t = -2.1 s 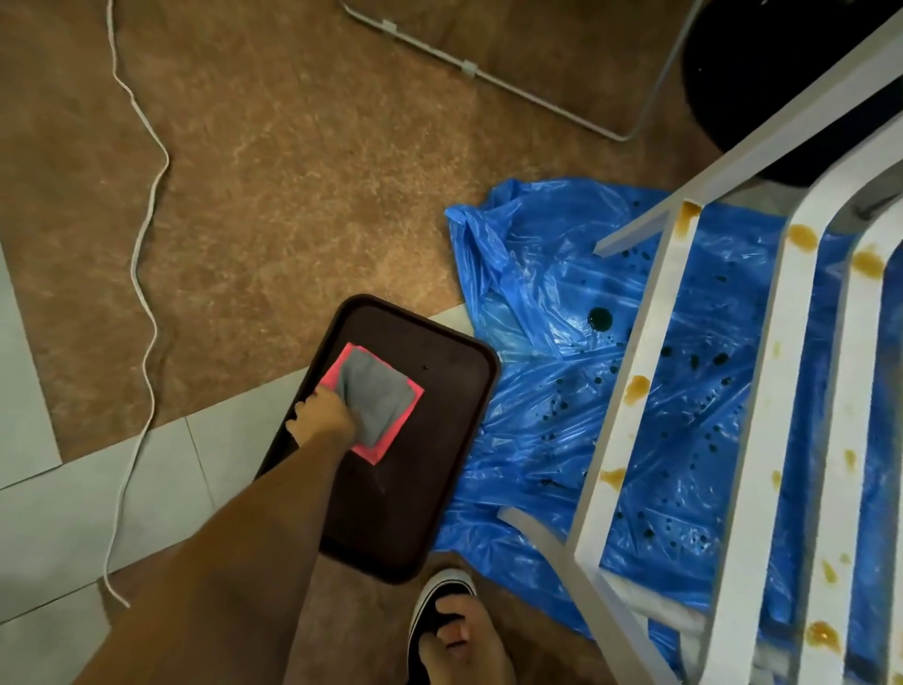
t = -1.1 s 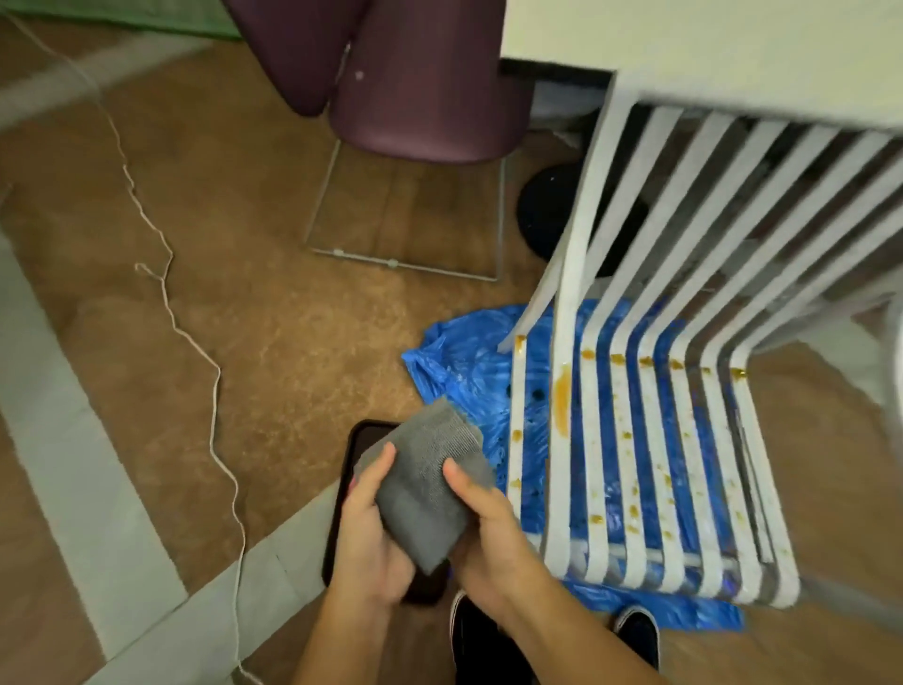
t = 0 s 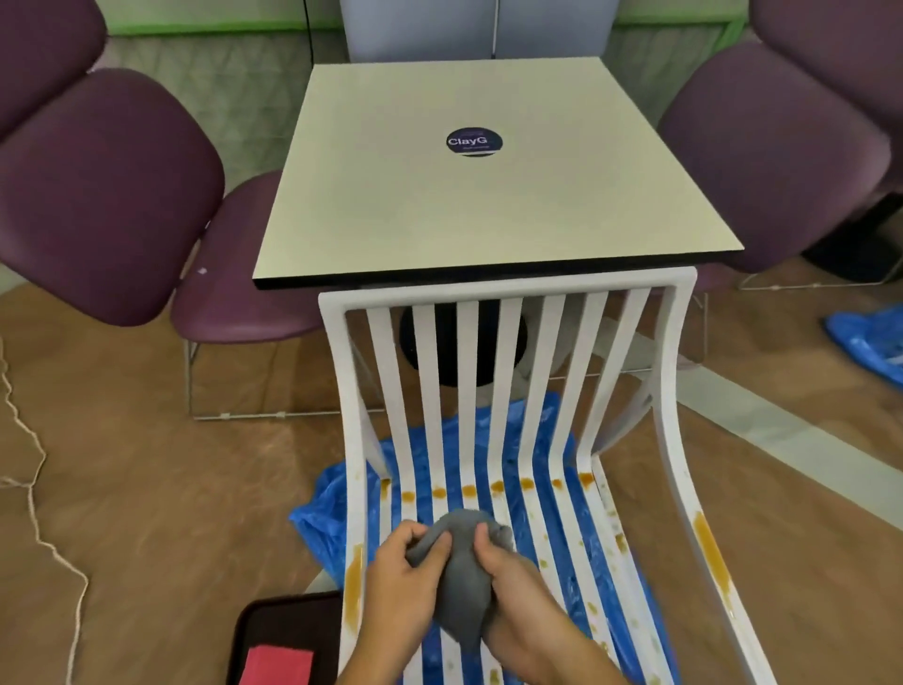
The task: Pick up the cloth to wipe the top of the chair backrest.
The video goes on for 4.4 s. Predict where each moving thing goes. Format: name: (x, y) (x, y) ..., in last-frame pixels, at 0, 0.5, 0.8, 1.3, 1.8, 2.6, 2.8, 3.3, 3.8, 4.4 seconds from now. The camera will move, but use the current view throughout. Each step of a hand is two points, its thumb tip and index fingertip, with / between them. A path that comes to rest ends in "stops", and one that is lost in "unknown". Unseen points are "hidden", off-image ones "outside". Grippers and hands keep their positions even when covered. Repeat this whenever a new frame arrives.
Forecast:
grey cloth: (463, 572) (711, 223) (544, 274) (430, 281) (334, 300) (498, 279) (593, 273) (652, 345) (654, 376) (648, 258)
left hand: (446, 538)/(442, 557) (388, 277)/(371, 274) (371, 275)/(376, 307) (332, 287)/(344, 282) (322, 290)/(342, 292) (439, 275)/(417, 303) (468, 281)/(420, 309) (487, 283)/(427, 302) (536, 284)/(483, 302) (520, 274)/(485, 297)
right hand: (477, 532)/(445, 552) (696, 229)/(690, 256) (539, 265)/(542, 285) (423, 279)/(435, 286) (327, 302)/(339, 286) (496, 276)/(497, 278) (591, 274)/(590, 258) (635, 369)/(662, 331) (635, 403)/(659, 361) (648, 250)/(638, 258)

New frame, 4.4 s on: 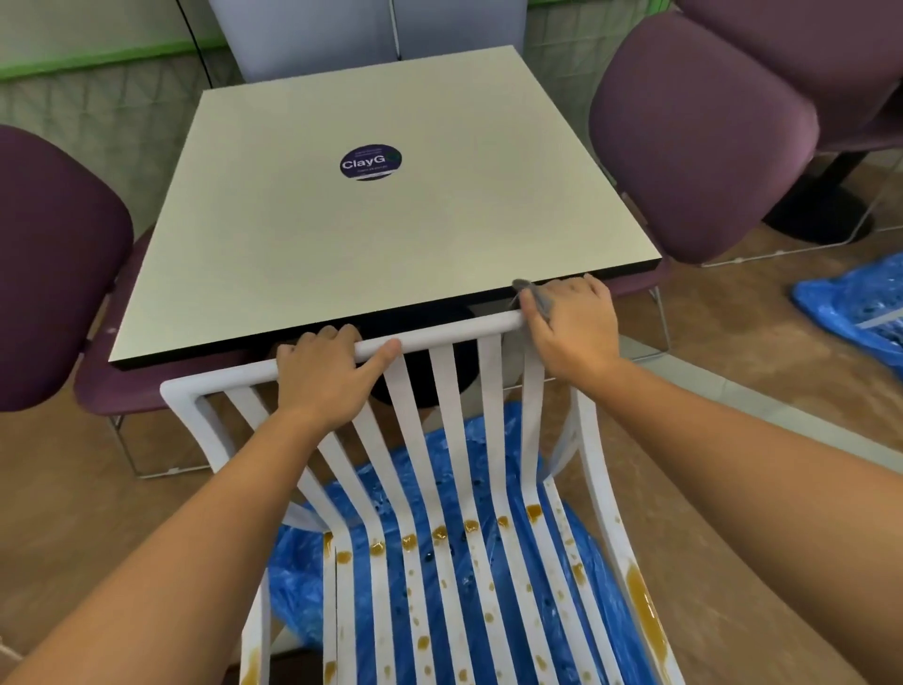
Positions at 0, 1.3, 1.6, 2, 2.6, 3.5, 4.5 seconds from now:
grey cloth: (535, 295) (223, 414) (240, 555) (237, 596) (216, 448) (459, 320) (254, 391)
left hand: (386, 334)/(356, 361) (147, 372)/(172, 381) (172, 391)/(174, 373) (170, 385)/(177, 376) (167, 381)/(171, 373) (168, 386)/(173, 382) (171, 381)/(176, 373)
right hand: (528, 290)/(528, 293) (171, 489)/(165, 438) (208, 641)/(231, 608) (198, 655)/(254, 626) (235, 481)/(196, 448) (451, 328)/(458, 313) (267, 442)/(232, 396)

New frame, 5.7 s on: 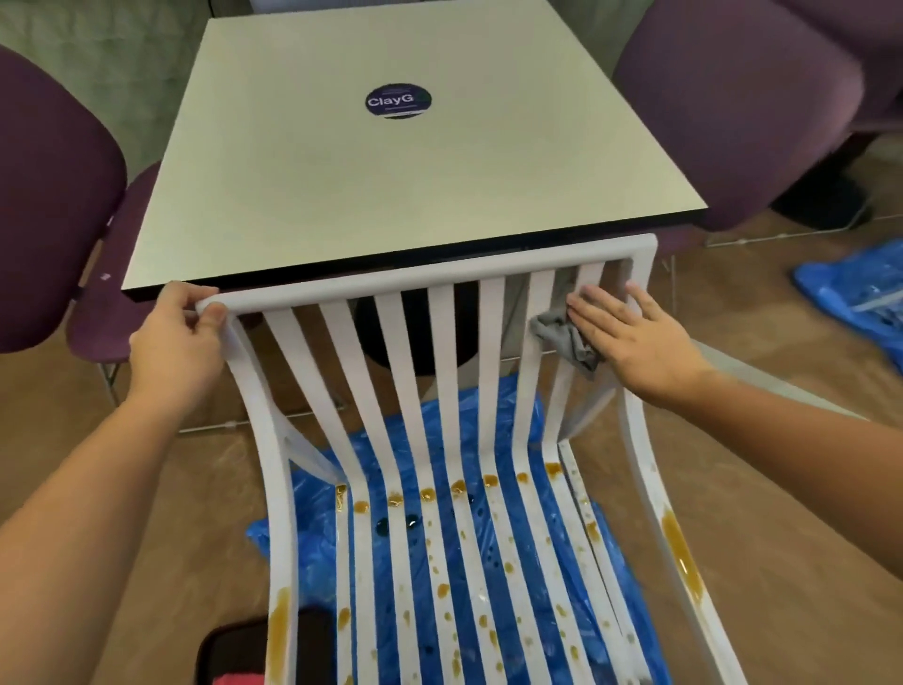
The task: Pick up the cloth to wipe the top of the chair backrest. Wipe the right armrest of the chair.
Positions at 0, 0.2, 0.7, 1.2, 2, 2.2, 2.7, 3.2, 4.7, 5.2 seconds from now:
grey cloth: (567, 336) (660, 306) (618, 409) (700, 444) (653, 515) (663, 537) (648, 503) (684, 613) outside (668, 561)
left hand: (217, 301)/(218, 297) (219, 300)/(214, 298) (305, 466)/(257, 423) (295, 519)/(275, 502) (551, 609)/(549, 602) outside outside outside (622, 630)/(633, 624) outside
right hand: (617, 339)/(577, 301) (705, 327)/(707, 262) (625, 429)/(611, 375) (725, 418)/(708, 427) (674, 459)/(642, 494) (681, 488)/(646, 519) (670, 452)/(637, 479) (705, 552)/(670, 592) outside/(715, 643) (663, 585)/(663, 530)

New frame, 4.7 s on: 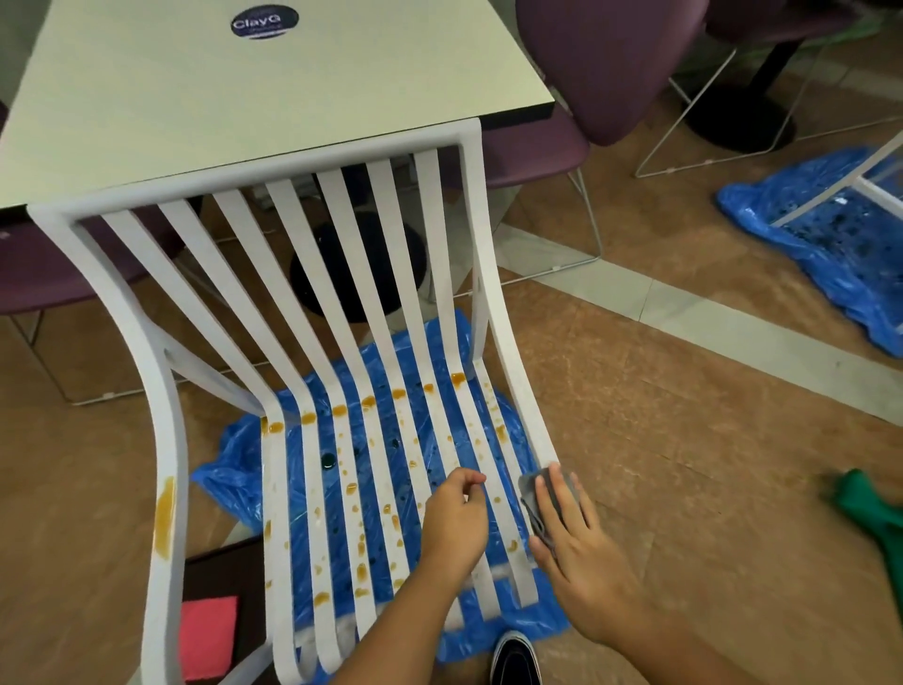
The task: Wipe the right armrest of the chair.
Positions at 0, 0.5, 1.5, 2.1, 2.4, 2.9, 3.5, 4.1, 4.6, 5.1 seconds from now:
grey cloth: (536, 503) (512, 417) (511, 435) (500, 394) (517, 460) (521, 465) (499, 405) (546, 543) (493, 381) (494, 327)
left hand: (474, 479)/(485, 474) (485, 527)/(498, 527) (569, 562)/(582, 570) (607, 561)/(602, 536) (596, 553)/(597, 543) (596, 564)/(596, 580) (574, 534)/(590, 534) (526, 540)/(543, 546) (577, 555)/(578, 564) (557, 501)/(590, 510)
right hand: (536, 536)/(541, 473) (504, 435)/(511, 394) (507, 456)/(519, 407) (492, 411)/(505, 366) (513, 485)/(523, 431) (516, 486)/(526, 432) (494, 422)/(508, 376) (530, 575)/(551, 515) (488, 397)/(502, 352) (490, 323)/(510, 306)

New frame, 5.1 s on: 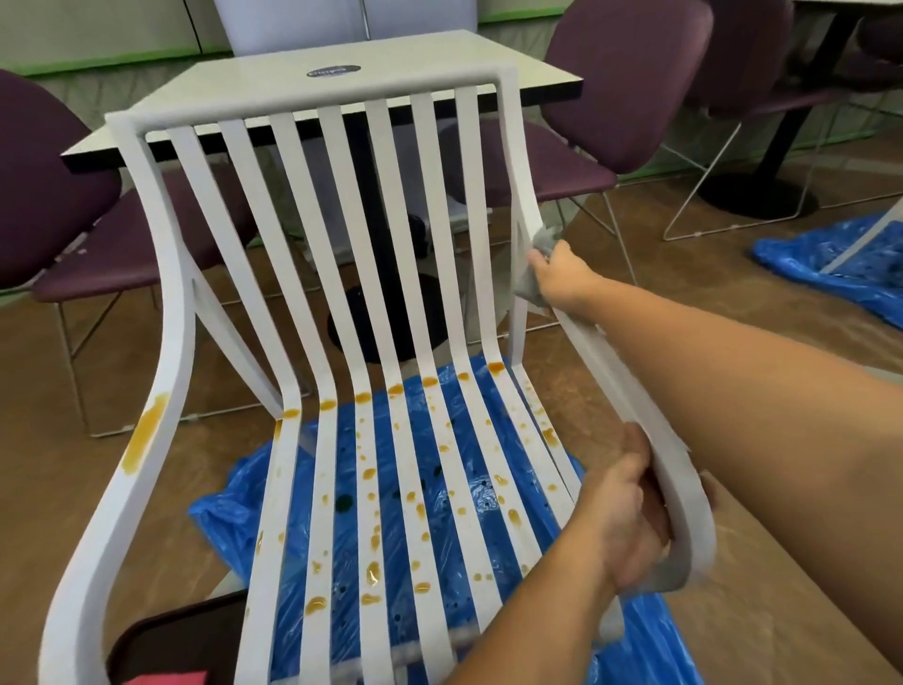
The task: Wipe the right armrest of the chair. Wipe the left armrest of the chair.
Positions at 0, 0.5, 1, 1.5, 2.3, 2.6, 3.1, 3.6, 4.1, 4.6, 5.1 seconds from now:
grey cloth: (536, 268) (587, 372) (651, 453) (565, 311) (630, 398) (708, 486) (697, 424) (337, 467) (17, 498) (180, 319) (163, 455)
left hand: (637, 423)/(685, 440) (629, 425)/(669, 435) (621, 511)/(645, 516) (559, 476)/(574, 478) (603, 452)/(626, 468) (665, 446)/(668, 468) (611, 438)/(616, 459) (317, 453)/(354, 432) (1, 469)/(7, 490) (164, 337)/(177, 320) (139, 467)/(156, 423)
right hand: (533, 254)/(553, 250) (577, 338)/(581, 374) (645, 529)/(635, 439) (555, 332)/(555, 323) (614, 421)/(613, 365) (687, 500)/(696, 448) (737, 420)/(686, 412) (356, 421)/(331, 411) (173, 494)/(155, 513) outside/(30, 653) outside/(35, 651)

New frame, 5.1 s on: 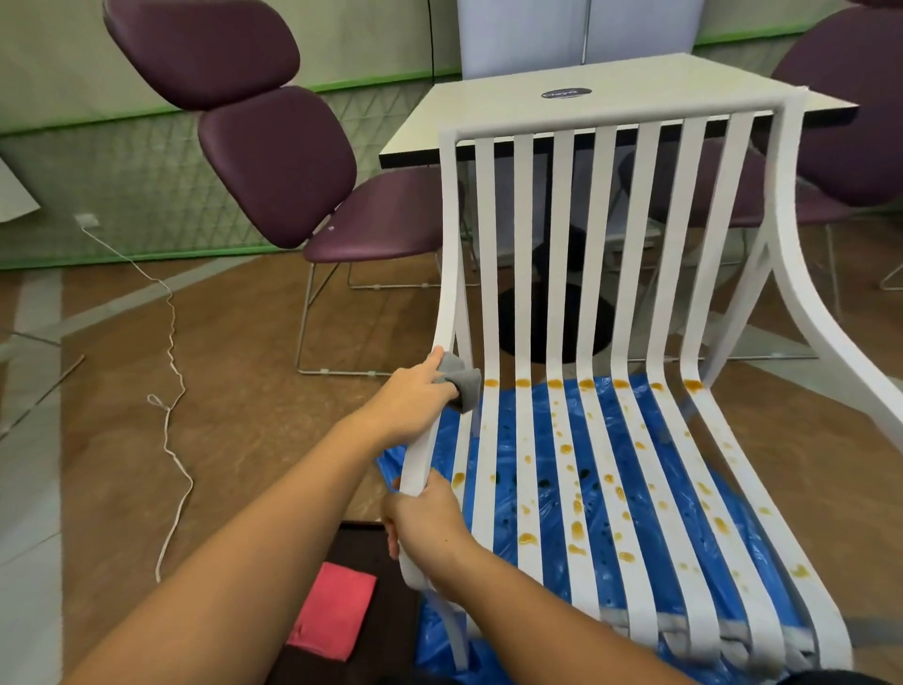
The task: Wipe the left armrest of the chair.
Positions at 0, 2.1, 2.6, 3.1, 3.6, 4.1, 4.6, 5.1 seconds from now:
grey cloth: (457, 381) (435, 453) (457, 315) (446, 384) (407, 450) (404, 437) (400, 427) (434, 369)
left hand: (449, 385)/(449, 358) (433, 447)/(418, 473) (465, 322)/(441, 333) (450, 387)/(430, 390) (335, 461)/(421, 449) (403, 409)/(424, 420) (357, 408)/(395, 417) (348, 411)/(371, 407)
right hand: (395, 510)/(392, 488) (394, 544)/(405, 544) (375, 543)/(373, 551) (369, 558)/(386, 549) (396, 488)/(390, 440) (420, 379)/(426, 330) (388, 419)/(426, 365) (410, 407)/(432, 347)

